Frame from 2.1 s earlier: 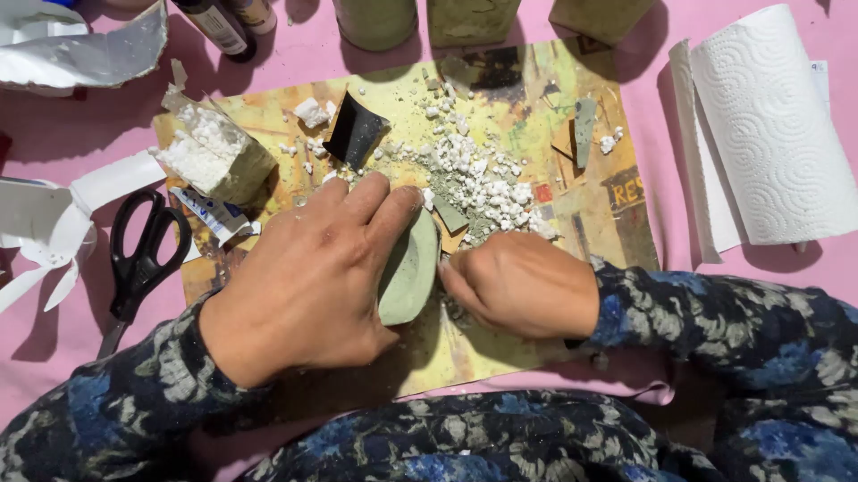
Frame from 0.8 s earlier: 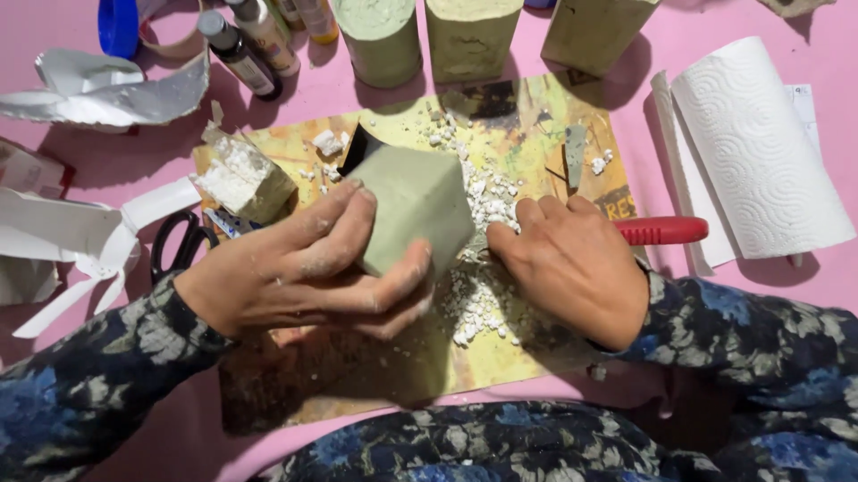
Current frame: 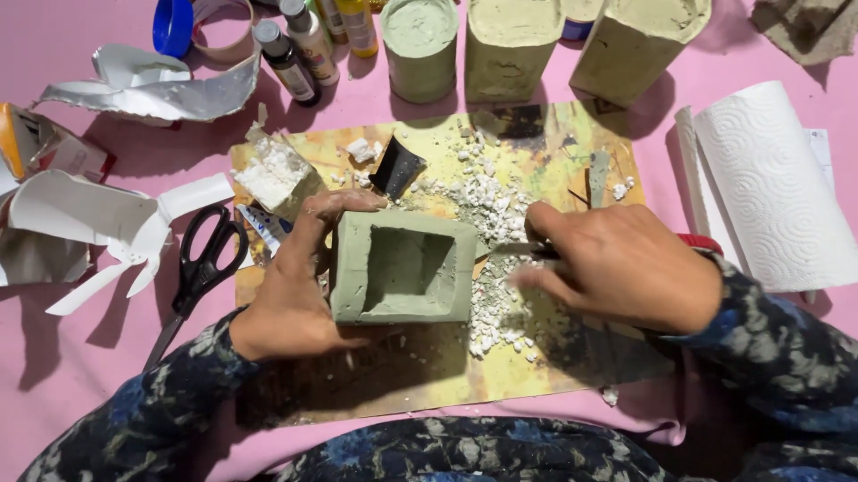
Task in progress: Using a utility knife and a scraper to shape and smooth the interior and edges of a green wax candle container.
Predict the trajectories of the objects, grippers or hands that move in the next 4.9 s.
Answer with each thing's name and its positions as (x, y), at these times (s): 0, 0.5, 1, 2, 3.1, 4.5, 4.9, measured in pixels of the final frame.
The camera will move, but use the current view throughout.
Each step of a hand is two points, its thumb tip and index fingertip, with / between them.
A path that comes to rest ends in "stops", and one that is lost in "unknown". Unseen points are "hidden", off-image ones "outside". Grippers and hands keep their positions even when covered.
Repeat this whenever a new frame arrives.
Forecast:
green hollow wax candle container: (402, 268) (423, 272) (426, 270) (414, 250) (436, 293) stops
red utility knife: (603, 249) (564, 292) (559, 310) (579, 307) hidden hidden hidden
left hand: (394, 331)/(360, 197) (391, 312)/(422, 228) (393, 312)/(425, 229) (410, 310)/(381, 239) (429, 373)/(476, 222) (441, 364)/(455, 228) (439, 365)/(453, 229)
right hand: (518, 277)/(545, 231) (528, 330)/(475, 260) (543, 329)/(471, 280) (526, 249)/(542, 298) (477, 292)/(504, 301) (468, 290)/(499, 306) (465, 300)/(496, 317)

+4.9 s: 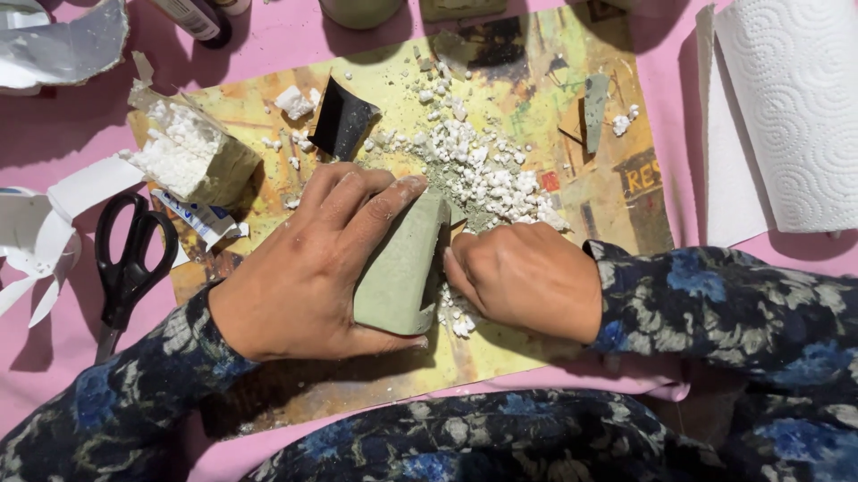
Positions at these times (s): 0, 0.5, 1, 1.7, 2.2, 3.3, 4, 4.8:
green hollow wax candle container: (401, 264) (403, 265) (404, 264) (403, 265) (404, 265) (352, 262) (358, 269) (385, 264)
red utility knife: hidden hidden hidden hidden hidden (536, 237) (503, 258) (514, 261)
left hand: (417, 338)/(417, 182) (417, 340)/(418, 180) (417, 339)/(419, 182) (413, 341)/(420, 180) (415, 341)/(422, 182) (350, 354)/(344, 183) (374, 353)/(367, 180) (398, 340)/(406, 181)
right hand: (445, 258)/(482, 271) (445, 261)/(481, 272) (445, 258)/(479, 266) (445, 268)/(473, 273) (441, 286)/(473, 287) (505, 222)/(527, 243) (478, 269)/(504, 244) (463, 251)/(479, 238)

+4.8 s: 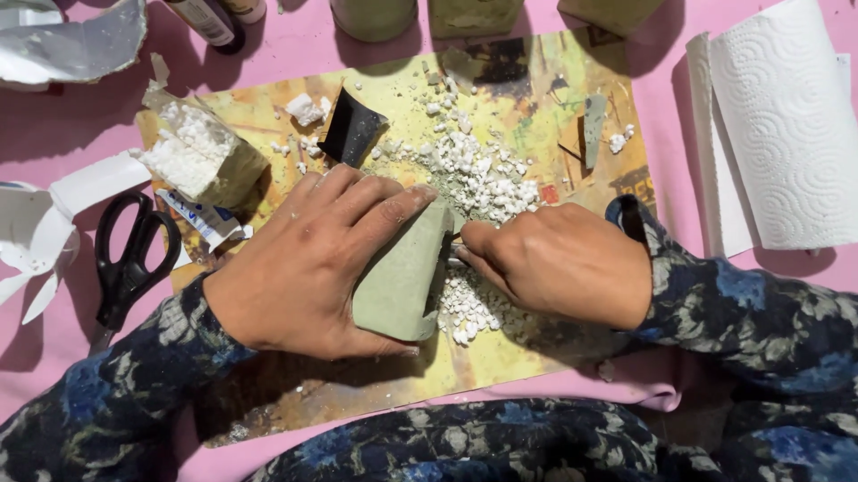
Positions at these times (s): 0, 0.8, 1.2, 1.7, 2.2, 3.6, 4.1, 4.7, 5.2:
green hollow wax candle container: (402, 270) (405, 268) (406, 268) (405, 268) (406, 269) (376, 270) (367, 278) (379, 272) (382, 268)
red utility knife: (523, 272) hidden hidden hidden hidden (552, 268) (533, 256) (531, 293) (521, 269)
left hand: (411, 346)/(427, 190) (412, 346)/(429, 185) (411, 344)/(432, 186) (411, 342)/(432, 187) (413, 343)/(431, 189) (364, 355)/(374, 192) (358, 360)/(378, 198) (378, 357)/(392, 186) (383, 356)/(401, 183)
right hand: (473, 261)/(488, 248) (461, 284)/(483, 277) (466, 275)/(478, 267) (460, 276)/(476, 269) (455, 283)/(472, 277) (514, 274)/(552, 261) (589, 293)/(514, 226) (554, 350)/(482, 279) (543, 312)/(474, 256)

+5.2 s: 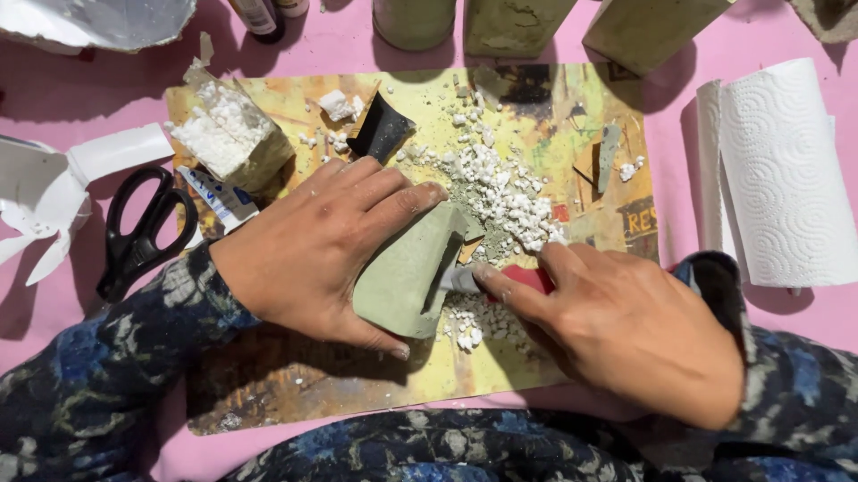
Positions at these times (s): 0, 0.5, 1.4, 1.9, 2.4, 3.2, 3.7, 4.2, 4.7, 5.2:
green hollow wax candle container: (408, 269) (411, 270) (414, 269) (414, 270) (415, 270) (416, 269) (369, 251) (368, 253) (402, 258) (407, 258)
red utility knife: (536, 281) (539, 288) (538, 260) (526, 266) (528, 289) (530, 281) (584, 280) (552, 287) (557, 274) (549, 273)
left hand: (401, 357)/(434, 187) (405, 360)/(440, 190) (408, 359)/(438, 187) (406, 360)/(437, 189) (413, 359)/(441, 189) (412, 360)/(439, 186) (329, 335)/(366, 168) (336, 345)/(368, 172) (397, 348)/(406, 171) (402, 347)/(412, 172)
right hand: (555, 324)/(491, 265) (553, 329)/(490, 271) (560, 289)/(492, 240) (544, 297)/(477, 248) (536, 332)/(478, 279) (540, 329)/(482, 270) (572, 295)/(550, 258) (534, 322)/(540, 293) (515, 308)/(520, 275) (504, 299)/(502, 256)

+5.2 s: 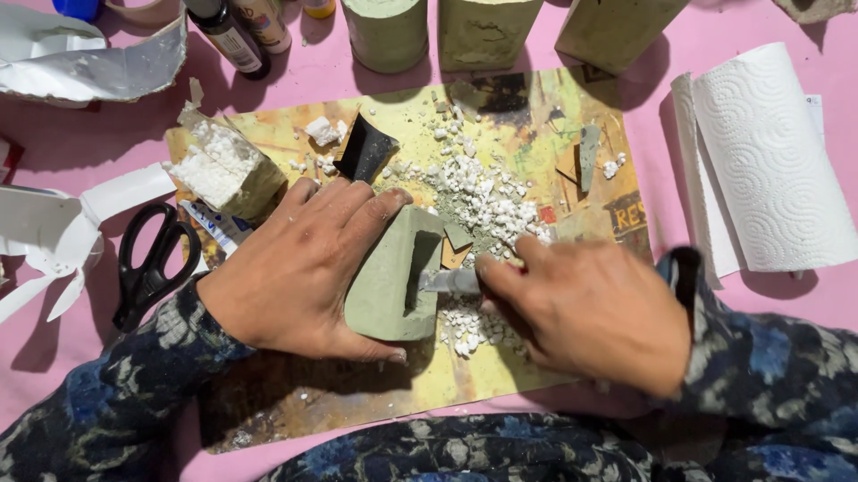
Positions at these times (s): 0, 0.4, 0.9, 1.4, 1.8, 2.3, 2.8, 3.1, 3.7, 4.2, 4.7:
green hollow wax candle container: (394, 273) (393, 272) (393, 272) (393, 272) (393, 271) (393, 272) (394, 272) (394, 273) (395, 276) (399, 277) (365, 255)
red utility knife: (539, 277) (536, 273) (536, 281) (536, 278) (536, 272) (536, 278) (535, 287) (538, 270) (532, 296) (541, 290) (575, 257)
left hand: (396, 361)/(393, 190) (396, 355)/(392, 184) (393, 354)/(391, 184) (395, 359)/(392, 187) (394, 357)/(392, 186) (394, 356)/(391, 185) (396, 359)/(394, 187) (397, 360)/(390, 189) (403, 363)/(395, 193) (402, 363)/(397, 195) (348, 323)/(373, 179)
right hand: (495, 307)/(491, 265) (487, 308)/(486, 266) (516, 320)/(490, 270) (486, 308)/(482, 265) (487, 311)/(481, 266) (485, 308)/(481, 264) (479, 305)/(492, 276) (482, 306)/(491, 265) (490, 327)/(486, 287) (500, 327)/(485, 290) (546, 276)/(569, 260)

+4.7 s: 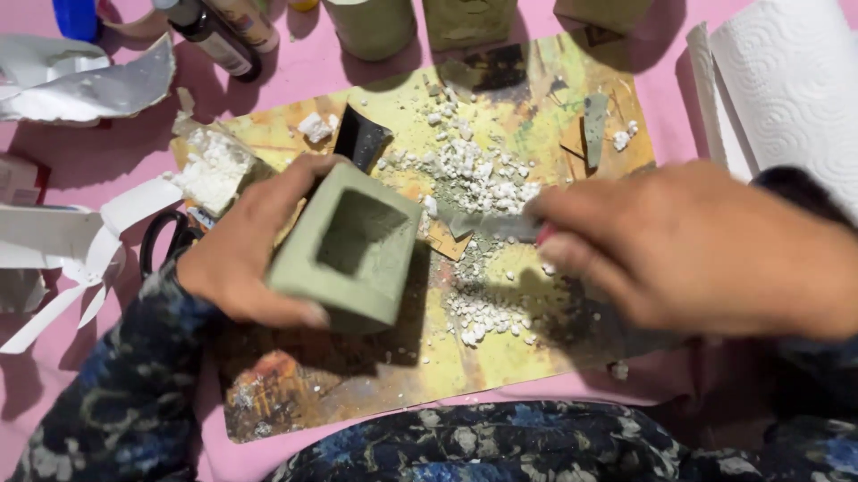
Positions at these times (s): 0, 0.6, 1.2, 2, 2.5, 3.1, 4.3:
green hollow wax candle container: (346, 246) (333, 257) (341, 270) (396, 214) (306, 172) (341, 183) (355, 185)
red utility knife: (563, 233) (572, 208) (529, 195) (536, 209) (536, 209) (536, 209) (488, 209)
left hand: (329, 315)/(351, 168) (342, 208)/(353, 215) (264, 293)/(422, 189) (169, 87)/(400, 94) (352, 255)/(303, 98) (250, 161)/(340, 126) (246, 130)/(363, 130)
right hand: (536, 255)/(565, 236) (546, 224)/(565, 210) (492, 238)/(482, 148) (445, 302)/(464, 154) (415, 314)/(415, 169) (408, 299)/(397, 250) (451, 243)/(437, 177)

